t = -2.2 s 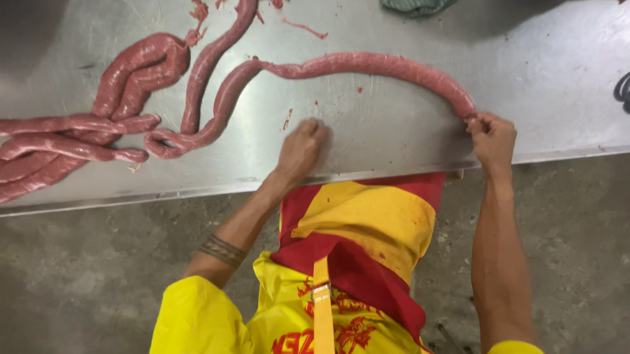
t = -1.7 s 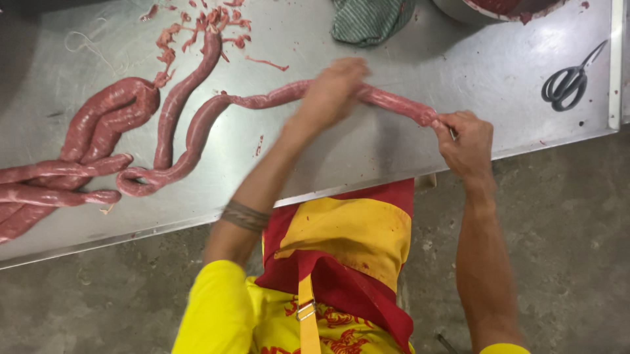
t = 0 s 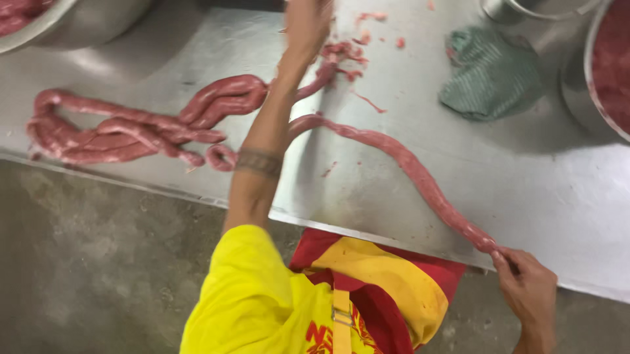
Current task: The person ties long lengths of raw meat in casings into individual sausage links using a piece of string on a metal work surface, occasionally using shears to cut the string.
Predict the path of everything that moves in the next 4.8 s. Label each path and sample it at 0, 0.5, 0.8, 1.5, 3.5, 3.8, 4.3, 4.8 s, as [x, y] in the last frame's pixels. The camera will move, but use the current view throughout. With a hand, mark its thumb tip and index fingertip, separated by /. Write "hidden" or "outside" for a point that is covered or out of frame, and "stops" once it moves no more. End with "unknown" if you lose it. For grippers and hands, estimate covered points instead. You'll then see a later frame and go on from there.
long raw sausage in casing: [323, 121] [329, 113] [319, 109] [332, 126] [379, 157] [369, 162] [354, 158] [350, 138]
right hand: [496, 251]/[499, 244] [510, 223]/[510, 213] [550, 215]/[540, 205] [627, 215]/[601, 204] unknown

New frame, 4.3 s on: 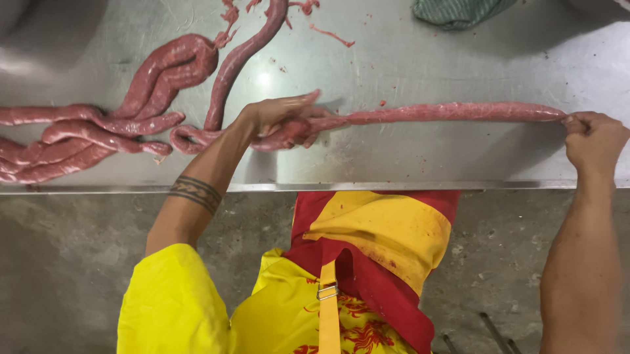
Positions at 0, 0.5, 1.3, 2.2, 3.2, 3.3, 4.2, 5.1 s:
long raw sausage in casing: [340, 120] [331, 100] [321, 104] [305, 112] [293, 166] [294, 161] [451, 95] [296, 156]
thin white string: hidden hidden hidden hidden [491, 156] [491, 156] [488, 129] [536, 160]
left hand: [317, 89]/[336, 129] [312, 120]/[324, 102] [302, 119]/[310, 109] [597, 8]/outside [361, 121]/[365, 105] [356, 121]/[363, 104] [457, 101]/[464, 90] [460, 93]/[479, 58]
right hand: [572, 129]/[568, 124] [567, 124]/[564, 124] [569, 117]/[564, 120] [534, 149]/[536, 147] [350, 108]/[357, 78] [377, 90]/[389, 58] [534, 175]/[597, 181] [475, 113]/[514, 76]

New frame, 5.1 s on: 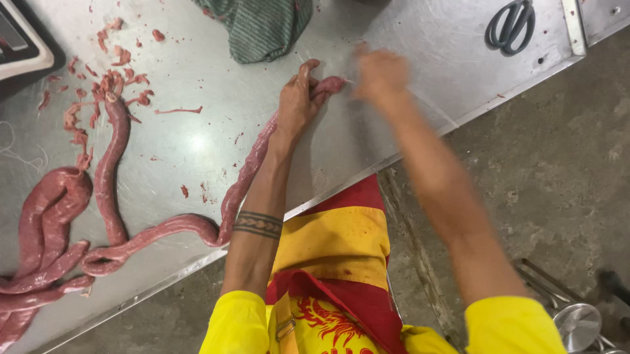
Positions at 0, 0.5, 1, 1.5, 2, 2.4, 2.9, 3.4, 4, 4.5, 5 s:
long raw sausage in casing: [217, 238] [203, 231] [187, 228] [208, 237] [191, 219] [197, 229] [196, 230] [196, 221] [204, 230] [206, 226] [215, 215]
thin white string: [431, 106] [394, 166] [380, 165] [364, 163] [370, 185] [368, 122] [362, 185] [391, 124] [370, 191] [374, 184] [352, 163]
left hand: [326, 94]/[316, 62] [319, 103]/[332, 82] [306, 116]/[325, 107] [303, 108]/[298, 90] [297, 118]/[312, 110] [284, 129]/[279, 91] [272, 119]/[268, 99] [278, 144]/[279, 109] [271, 129]/[265, 108] [286, 145]/[294, 139] [272, 169]/[253, 156]
right hand: [355, 98]/[364, 50] [481, 258]/[473, 245] [506, 228]/[529, 210] [303, 174]/[313, 128] [434, 275]/[430, 275] [381, 105]/[404, 73] [445, 271]/[439, 264] [492, 138]/[503, 115] [451, 278]/[442, 265] [448, 264]/[443, 257] [391, 159]/[407, 140]

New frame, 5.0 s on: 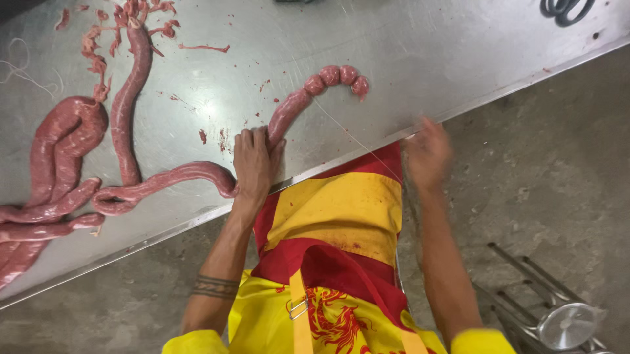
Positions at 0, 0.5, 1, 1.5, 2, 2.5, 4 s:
long raw sausage in casing: [224, 183] [216, 190] [207, 186] [210, 184] [217, 179] [211, 179] [223, 177]
thin white string: [362, 145] [330, 113] [385, 160] [397, 83] [340, 136] [418, 215] [368, 96]
left hand: [285, 141]/[267, 125] [290, 104]/[281, 70] [300, 81]/[309, 72] [294, 95]/[301, 53] [284, 78]/[278, 65] [304, 101]/[312, 92] [292, 102]/[280, 59]
right hand: [404, 141]/[422, 123] [350, 145]/[367, 129] [467, 250]/[457, 242] [507, 84]/[508, 75] [395, 202]/[395, 173] [457, 227]/[453, 224] [426, 80]/[453, 38]

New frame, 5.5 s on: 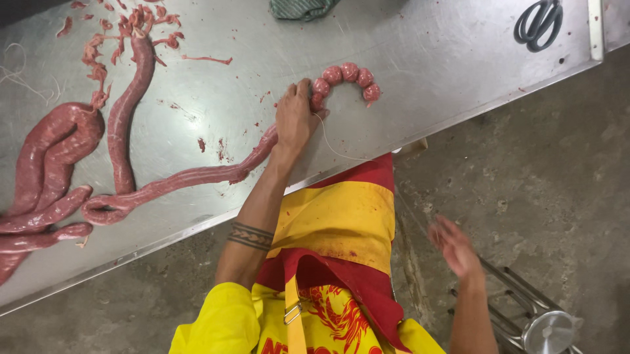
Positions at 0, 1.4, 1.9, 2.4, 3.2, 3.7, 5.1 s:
long raw sausage in casing: [236, 173] [238, 177] [242, 179] [249, 180] [242, 174] [242, 174] [245, 181]
thin white string: [364, 159] [358, 149] [358, 149] [358, 149] [364, 146] [333, 188] [384, 172]
left hand: [323, 114]/[307, 79] [313, 91]/[317, 98] [312, 90]/[312, 89] [304, 82]/[303, 103] [279, 90]/[291, 76] unknown
right hand: [435, 226]/[429, 214] [346, 96]/[352, 73] [348, 95]/[353, 71] [347, 97]/[353, 75] [364, 159]/[374, 151] [343, 211]/[344, 205] [329, 141]/[338, 132]

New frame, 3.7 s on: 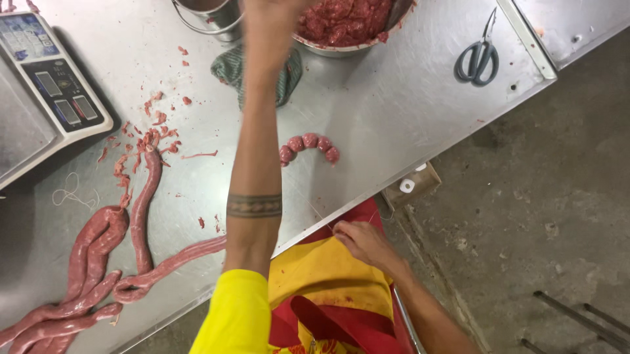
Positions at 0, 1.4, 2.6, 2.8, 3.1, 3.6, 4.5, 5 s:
long raw sausage in casing: [217, 244] [247, 220] [225, 219] [228, 220] [228, 220] [230, 214] [234, 214] [237, 214]
thin white string: [323, 218] [375, 198] [366, 175] [341, 174] [296, 173] [314, 168] [376, 161] [383, 180]
right hand: [336, 239]/[337, 233] [318, 175]/[326, 166] [426, 215]/[417, 209] [362, 234]/[345, 228] [311, 177]/[311, 177] [303, 171]/[312, 172] [447, 179]/[440, 179] [479, 217]/[475, 202]

